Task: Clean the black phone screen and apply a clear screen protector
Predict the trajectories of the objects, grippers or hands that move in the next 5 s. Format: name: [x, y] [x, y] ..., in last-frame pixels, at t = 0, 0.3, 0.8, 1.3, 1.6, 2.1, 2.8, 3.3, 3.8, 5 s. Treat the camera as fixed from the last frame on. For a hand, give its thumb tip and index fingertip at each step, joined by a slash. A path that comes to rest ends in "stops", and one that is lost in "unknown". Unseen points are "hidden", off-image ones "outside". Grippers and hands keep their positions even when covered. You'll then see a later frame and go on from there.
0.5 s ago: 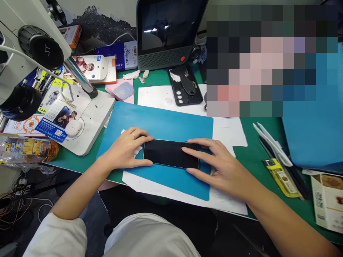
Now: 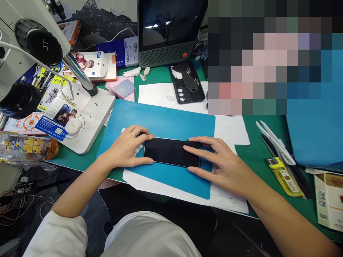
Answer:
right hand: [191, 164]/[181, 148] [190, 165]/[181, 148] [192, 164]/[188, 138] [192, 163]/[191, 136] [193, 163]/[191, 137] [193, 164]/[192, 139] [193, 164]/[190, 141] [192, 165]/[188, 141] [192, 165]/[189, 141] [192, 165]/[187, 144]

